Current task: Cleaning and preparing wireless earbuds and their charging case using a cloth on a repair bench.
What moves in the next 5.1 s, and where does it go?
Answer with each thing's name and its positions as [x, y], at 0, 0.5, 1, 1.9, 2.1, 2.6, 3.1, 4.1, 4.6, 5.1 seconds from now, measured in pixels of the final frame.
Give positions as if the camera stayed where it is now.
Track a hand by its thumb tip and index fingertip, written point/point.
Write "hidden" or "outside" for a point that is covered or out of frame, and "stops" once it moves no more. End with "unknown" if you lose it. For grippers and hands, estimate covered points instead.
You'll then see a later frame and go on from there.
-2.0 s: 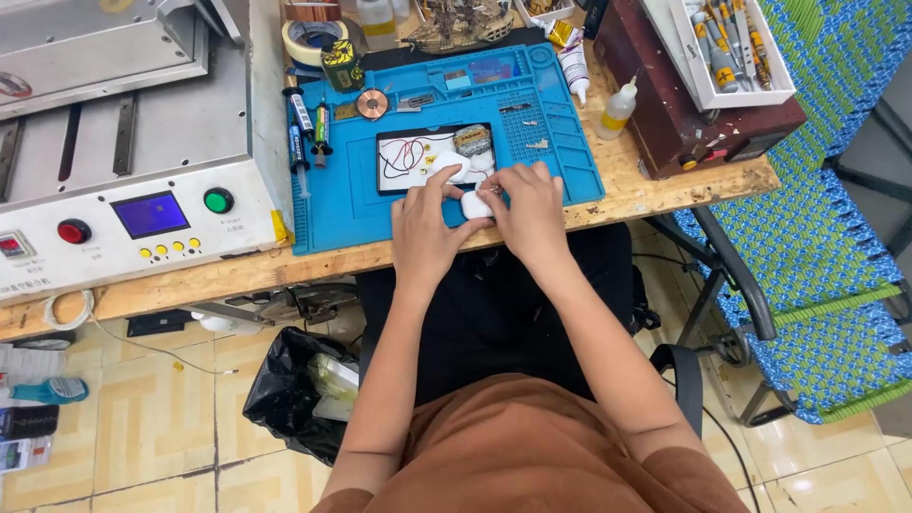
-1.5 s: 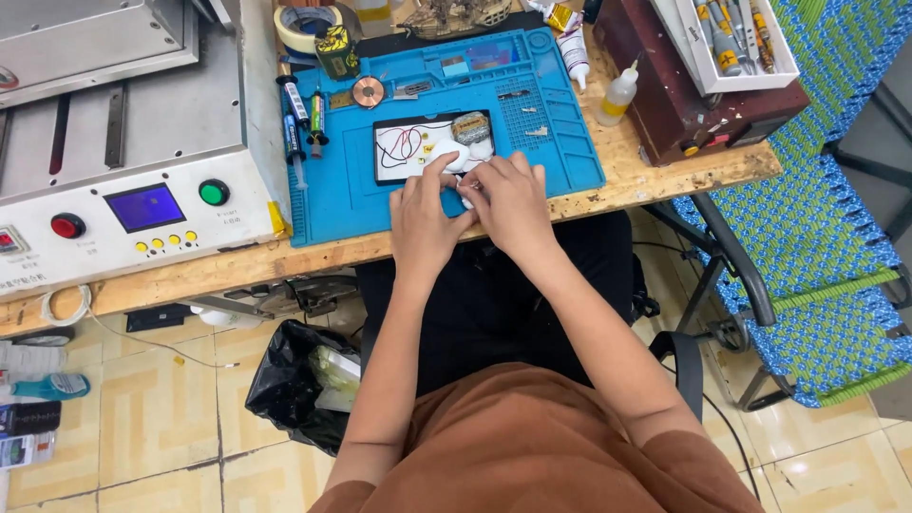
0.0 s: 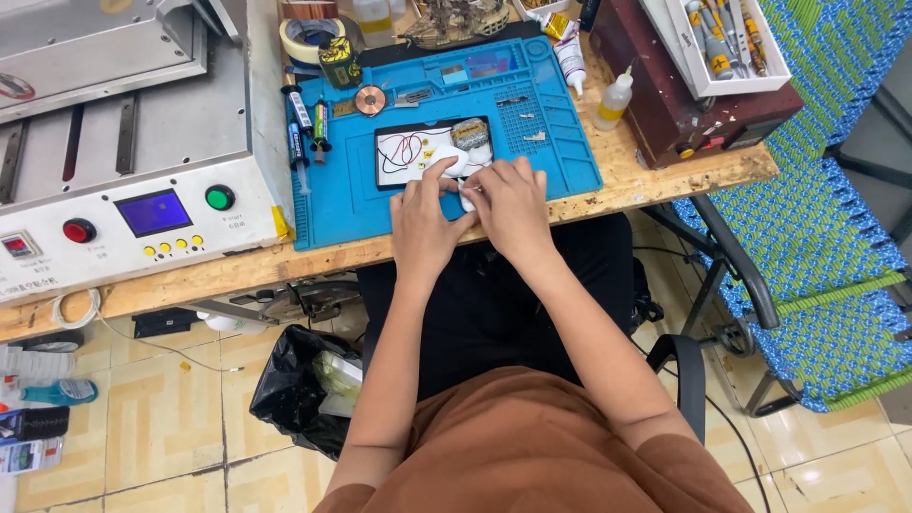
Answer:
small white cleaning cloth: [462, 185] [460, 192] [459, 193] [456, 196] [461, 185] [475, 182] [462, 185] [473, 183] [479, 182] [481, 182]

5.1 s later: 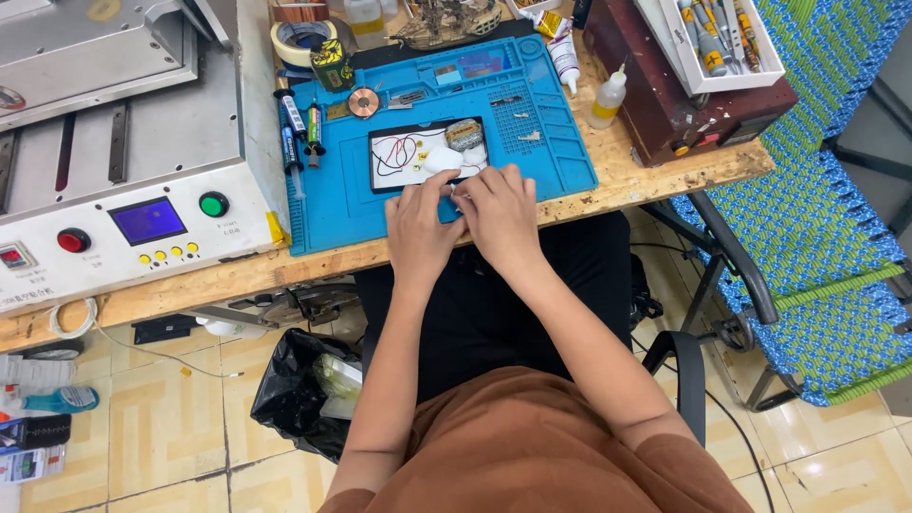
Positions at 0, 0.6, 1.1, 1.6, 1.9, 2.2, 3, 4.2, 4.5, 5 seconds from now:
small white cleaning cloth: [476, 183] [479, 182] [486, 181] [494, 179] [497, 180] [502, 183] [497, 181] [455, 192] [469, 188] [466, 190]
right hand: [459, 199]/[463, 196] [480, 190]/[486, 189] [486, 191]/[492, 193] [490, 190]/[501, 196] [491, 188]/[502, 194] [496, 188]/[504, 196] [491, 189]/[501, 195] [458, 203]/[467, 203] [470, 197]/[479, 200] [467, 204]/[473, 202]

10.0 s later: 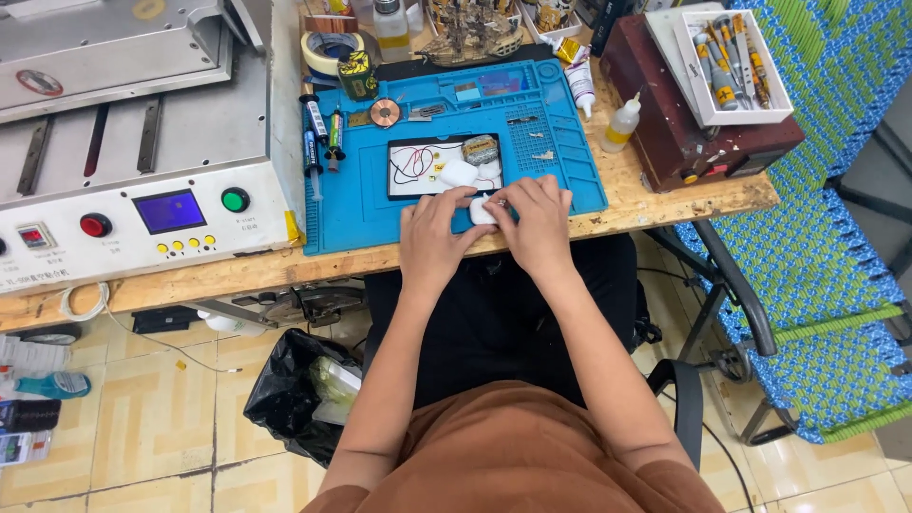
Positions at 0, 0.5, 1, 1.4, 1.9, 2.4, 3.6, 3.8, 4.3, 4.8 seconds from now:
small white cleaning cloth: hidden hidden hidden hidden [541, 216] hidden [528, 221] [498, 214] [510, 208] [497, 211]
right hand: [487, 207]/[495, 206] [479, 210]/[487, 208] [484, 202]/[492, 200] [474, 216]/[483, 212] [539, 213]/[542, 213] [482, 201]/[489, 198] [526, 226]/[529, 211] [495, 215]/[497, 207] [502, 210]/[510, 209] [486, 209]/[493, 205]

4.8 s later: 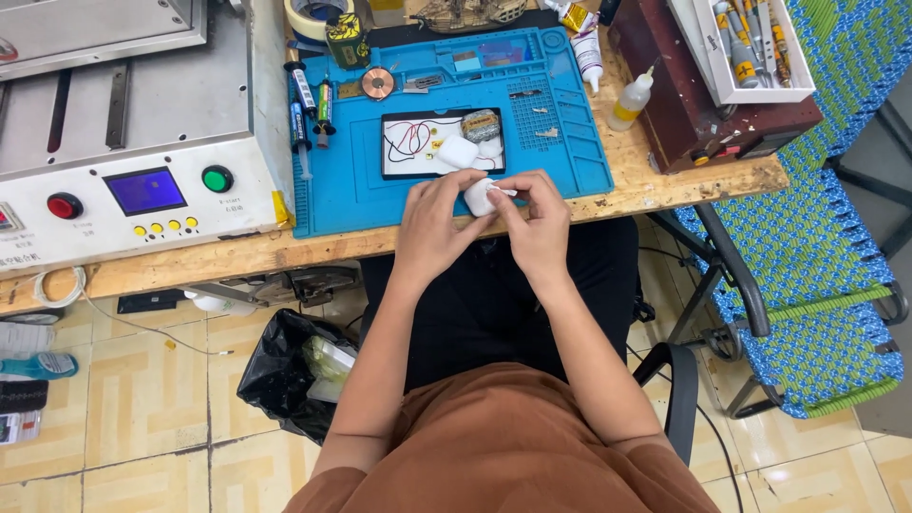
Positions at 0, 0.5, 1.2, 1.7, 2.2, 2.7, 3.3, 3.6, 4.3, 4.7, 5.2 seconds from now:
white earbud charging case: [480, 197] [477, 198] [477, 197] [476, 196] [481, 198] [485, 252] [514, 272] [517, 275] [510, 287] [522, 293] [516, 283]
small white cleaning cloth: [502, 191] [483, 190] [481, 187] [482, 186] [512, 225] [527, 245] [531, 311] [535, 314] [542, 304] [544, 290] [559, 283]
left hand: [492, 220]/[484, 175] [487, 222]/[482, 184] [486, 220]/[479, 181] [484, 221]/[480, 180] [490, 222]/[486, 182] [497, 284]/[481, 216] [509, 297]/[511, 234] [511, 306]/[502, 243] [506, 306]/[495, 258] [511, 296]/[508, 277] [502, 286]/[493, 271]
right hand: [490, 189]/[497, 185] [478, 190]/[489, 187] [479, 194]/[493, 201] [476, 190]/[491, 197] [505, 221]/[518, 224] [534, 241]/[538, 236] [548, 276]/[523, 289] [553, 278]/[525, 288] [537, 298]/[522, 284] [540, 288]/[514, 271] [527, 298]/[535, 255]

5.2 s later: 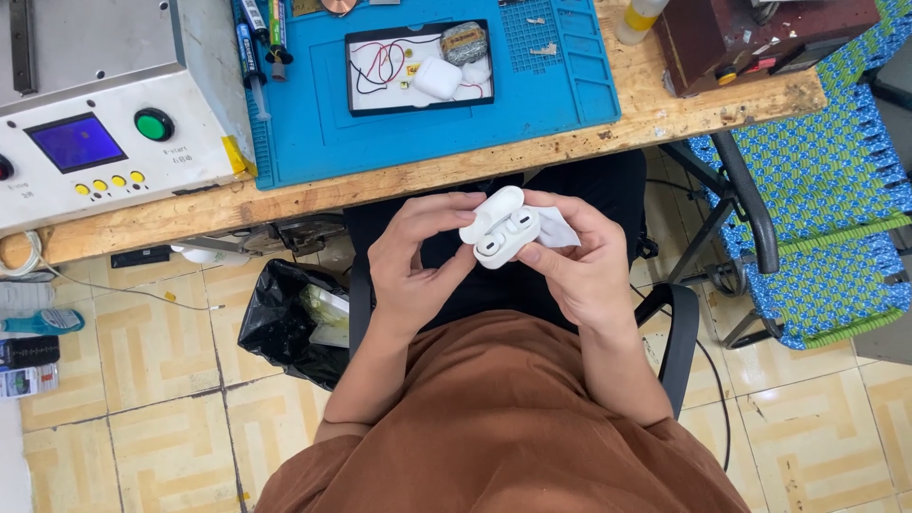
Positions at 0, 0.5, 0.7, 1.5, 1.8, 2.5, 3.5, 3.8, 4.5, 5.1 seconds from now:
white earbud charging case: [502, 229] [502, 220] [501, 222] [496, 205] [491, 200] [461, 106] [446, 106] stops
small white cleaning cloth: [553, 227] [557, 226] [556, 228] [545, 218] [540, 215] [501, 112] [493, 118] [491, 113] [493, 116] [501, 133]
white wireless earbud: [489, 244] [485, 237] [482, 237] [477, 215] [466, 209] [387, 97] [404, 106] [409, 108] [403, 97] [419, 110]
left hand: [485, 234]/[472, 217] [477, 246]/[469, 228] [497, 258]/[468, 219] [477, 219]/[476, 204] [469, 213]/[469, 195] [397, 105]/[386, 82] [415, 112]/[402, 83] [423, 115]/[410, 88] [409, 110]/[392, 83] [421, 114]/[419, 96]
right hand: [516, 245]/[525, 195] [517, 238]/[535, 194] [514, 240]/[534, 197] [507, 225]/[525, 183] [503, 221]/[518, 180] [475, 124]/[483, 79] [479, 110]/[480, 85] [495, 103]/[483, 84] [492, 115]/[487, 102] [515, 103]/[508, 134]

